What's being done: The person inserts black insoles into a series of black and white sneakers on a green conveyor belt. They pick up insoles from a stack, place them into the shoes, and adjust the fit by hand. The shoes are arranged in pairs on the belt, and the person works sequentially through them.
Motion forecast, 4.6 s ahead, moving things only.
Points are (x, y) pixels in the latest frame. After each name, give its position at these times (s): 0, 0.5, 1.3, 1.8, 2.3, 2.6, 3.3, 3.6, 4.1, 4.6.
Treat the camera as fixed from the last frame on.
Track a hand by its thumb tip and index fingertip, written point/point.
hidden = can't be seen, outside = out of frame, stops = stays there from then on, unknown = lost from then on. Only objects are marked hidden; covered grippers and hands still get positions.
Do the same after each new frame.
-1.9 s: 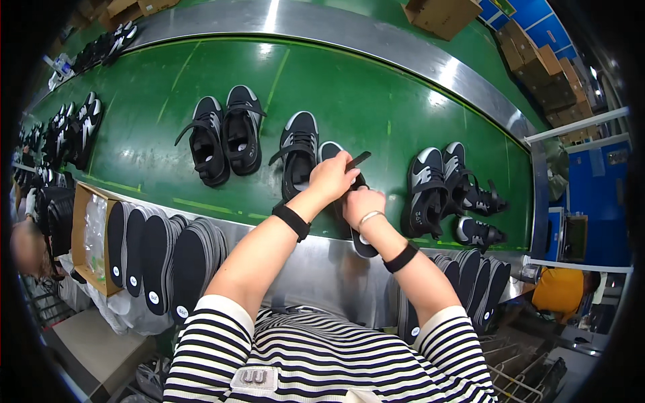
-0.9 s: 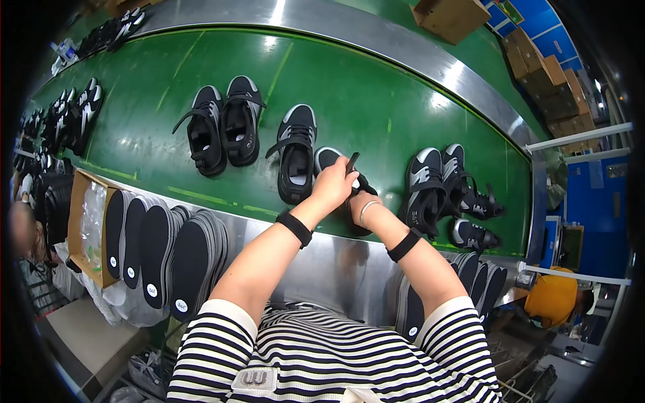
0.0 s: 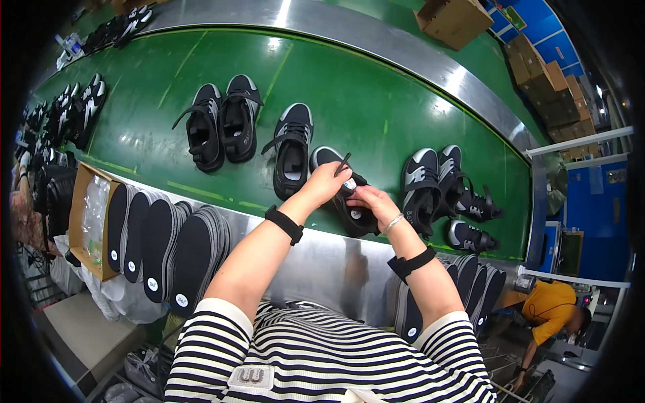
black and grey sneaker: (345, 191) (345, 191) (377, 175) stops
black and grey sneaker: (292, 150) (292, 150) (291, 150) (325, 193) (306, 169) (319, 183) (327, 189) stops
black insole: (157, 246) (157, 246) (163, 246) (298, 206) (357, 197) (346, 201) (348, 201) hidden hidden hidden
left hand: (351, 173)/(347, 171) (356, 176)/(348, 169) (171, 268)/(140, 238) (300, 223)/(296, 212) (324, 187)/(318, 167) (328, 169)/(321, 171) (325, 167)/(323, 167) (327, 166)/(322, 170) (326, 167)/(323, 170) (330, 168)/(330, 170)
right hand: (356, 191)/(350, 191) (351, 229)/(360, 225) (300, 199)/(298, 177) (339, 223)/(345, 199) (363, 207)/(365, 207) (362, 213)/(364, 214) (366, 223)/(369, 216) (338, 210)/(337, 208) (343, 217)/(343, 213) (334, 209)/(334, 196)

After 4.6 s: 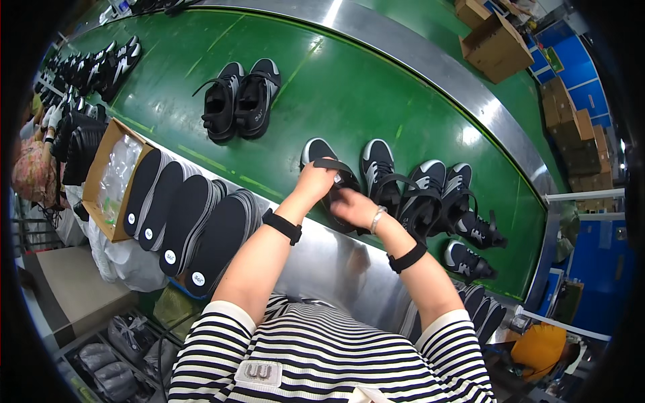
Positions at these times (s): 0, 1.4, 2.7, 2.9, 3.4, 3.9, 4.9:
black and grey sneaker: (382, 181) (368, 165) (348, 158) stops
black and grey sneaker: (331, 184) (337, 154) (318, 146) stops
black and grey sneaker: (423, 198) (423, 198) (358, 253) (381, 275) stops
black and grey sneaker: (456, 195) (456, 195) (400, 272) (393, 279) (393, 282) (392, 286) (410, 294)
left hand: (336, 165)/(336, 167) (107, 166)/(80, 162) (333, 282)/(338, 250) (345, 306)/(356, 282) (389, 283)/(397, 269) (394, 272)/(392, 267) (407, 311)/(407, 309)
right hand: (334, 204)/(337, 194) (350, 202)/(358, 193) (377, 316)/(382, 310) (375, 323)/(382, 313) (398, 287)/(401, 276) (399, 289)/(409, 279) (451, 321)/(465, 316)

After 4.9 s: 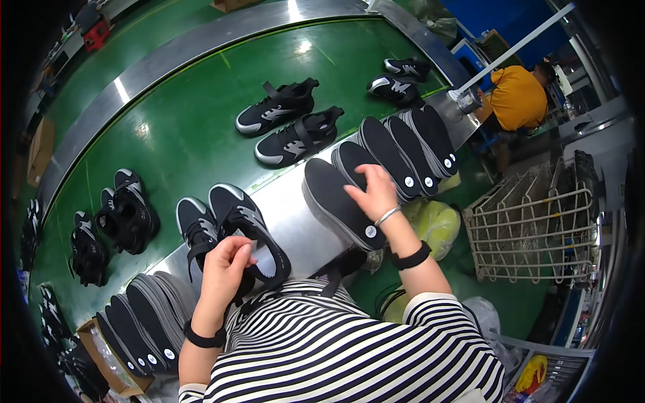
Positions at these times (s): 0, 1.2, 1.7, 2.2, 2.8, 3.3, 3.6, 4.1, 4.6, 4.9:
black and grey sneaker: (248, 232) (248, 232) (248, 232) (248, 232) (264, 227) (263, 224) (268, 220) (270, 218) (280, 212) (279, 210)
black insole: (407, 151) (418, 141) (344, 179) (275, 203) (327, 260) (298, 235) (295, 227) (299, 224) (303, 221) (305, 219)
left hand: (249, 248)/(252, 246) (229, 249)/(233, 248) (126, 312)/(123, 306) (100, 347)/(93, 354) (266, 215)/(256, 209) (268, 215)/(258, 209) (274, 213)/(264, 206) (277, 210)/(267, 202) (280, 212)/(267, 199) (240, 251)/(237, 251)
right hand: (348, 193)/(358, 173) (416, 158)/(423, 154) (364, 182)/(359, 166) (304, 206)/(299, 193) (327, 247)/(336, 251) (331, 250)/(331, 233) (305, 230)/(306, 226) (316, 228)/(312, 225) (328, 247)/(318, 234) (373, 149)/(369, 142)

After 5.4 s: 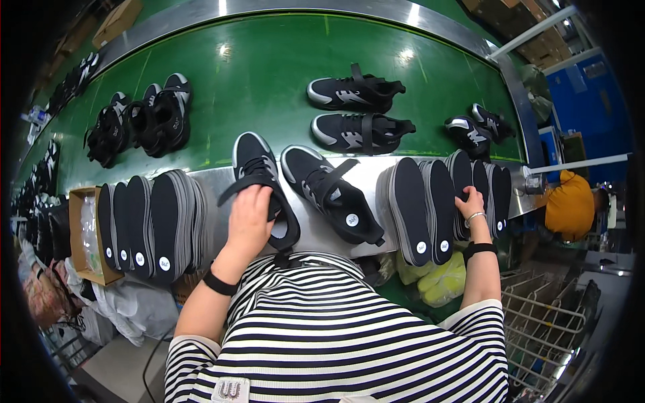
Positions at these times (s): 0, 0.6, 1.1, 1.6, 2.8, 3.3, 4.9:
black and grey sneaker: (264, 189) (289, 197) (295, 193) (299, 194) (310, 193) (221, 101) (221, 101)
black insole: (463, 189) (413, 181) (307, 214) (309, 213) (321, 221) hidden hidden
left hand: (271, 215)/(267, 188) (292, 180)/(293, 180) (300, 177)/(298, 177) (305, 178)/(302, 176) (314, 179)/(311, 177) (326, 203)/(322, 193) (257, 111)/(246, 83)
right hand: (456, 199)/(466, 190) (431, 206)/(434, 198) (316, 228)/(321, 216) (325, 224)/(326, 219) (323, 214)/(320, 207) (352, 211)/(349, 217) (456, 143)/(461, 139)

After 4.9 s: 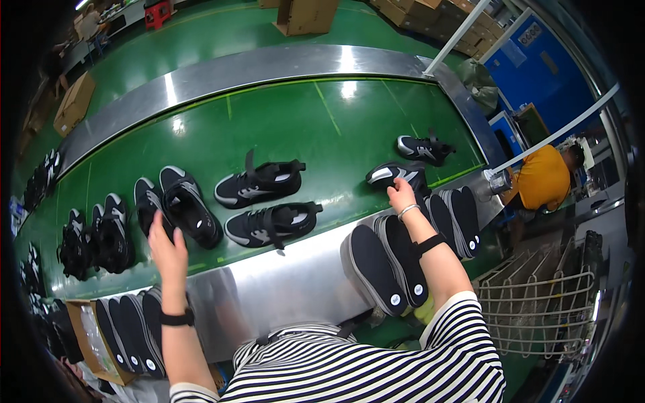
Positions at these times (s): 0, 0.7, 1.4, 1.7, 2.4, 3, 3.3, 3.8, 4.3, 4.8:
black and grey sneaker: (259, 184) (253, 187) (285, 268) (290, 273) (293, 286) (300, 289) (302, 289) (306, 288) (310, 289) (301, 302)
black and grey sneaker: (271, 224) (265, 226) (252, 283) (247, 303) stops
black and white sneaker: (397, 177) (382, 163) stops
left hand: (177, 235)/(159, 214) (251, 279)/(233, 262) (260, 307)/(231, 286) (235, 316)/(203, 295) (276, 277)/(270, 267) (293, 279)/(282, 263) (291, 280)/(281, 262) (296, 280)/(285, 258) (302, 277)/(289, 257) (332, 300)/(324, 289)
right hand: (385, 187)/(391, 179) (297, 208)/(286, 190) (287, 313)/(296, 309) (308, 299)/(309, 269) (297, 266)/(291, 268) (313, 278)/(307, 270) (314, 279)/(302, 274) (317, 275)/(312, 275) (328, 285)/(329, 280) (339, 293)/(340, 292)

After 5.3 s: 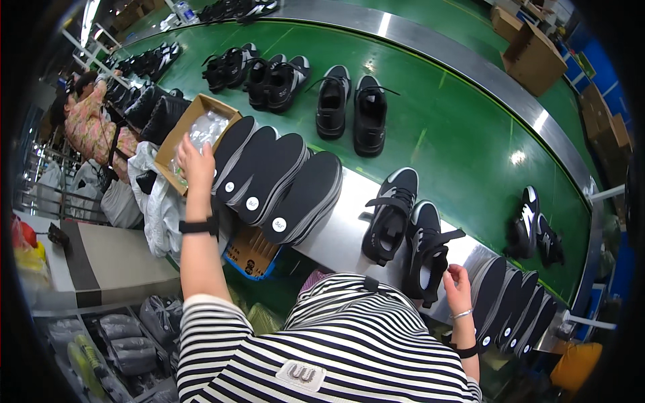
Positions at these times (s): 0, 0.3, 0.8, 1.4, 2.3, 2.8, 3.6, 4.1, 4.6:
black and grey sneaker: (425, 252) (430, 251) (437, 246) (435, 258) (436, 260) (440, 263) (462, 266) (483, 264) (483, 264)
black insole: (272, 175) (276, 171) (464, 249) (434, 299) hidden hidden hidden hidden hidden
black insole: hidden hidden (274, 176) (274, 176) (274, 176) (274, 176) (286, 176) (261, 165) (422, 214)
left hand: (202, 142)/(184, 133) (307, 213)/(291, 182) (446, 293)/(450, 270) (439, 260)/(441, 244) (440, 258)/(442, 241) (443, 259)/(445, 241) (287, 207)/(267, 181) (277, 192)/(245, 170) (408, 256)/(398, 250)
right hand: (444, 276)/(450, 267) (431, 273)/(442, 260) (436, 278)/(454, 265) (434, 287)/(439, 293) (431, 288)/(427, 284) (435, 298)/(436, 294) (457, 301)/(462, 293) (444, 274)/(443, 266) (428, 275)/(442, 248)

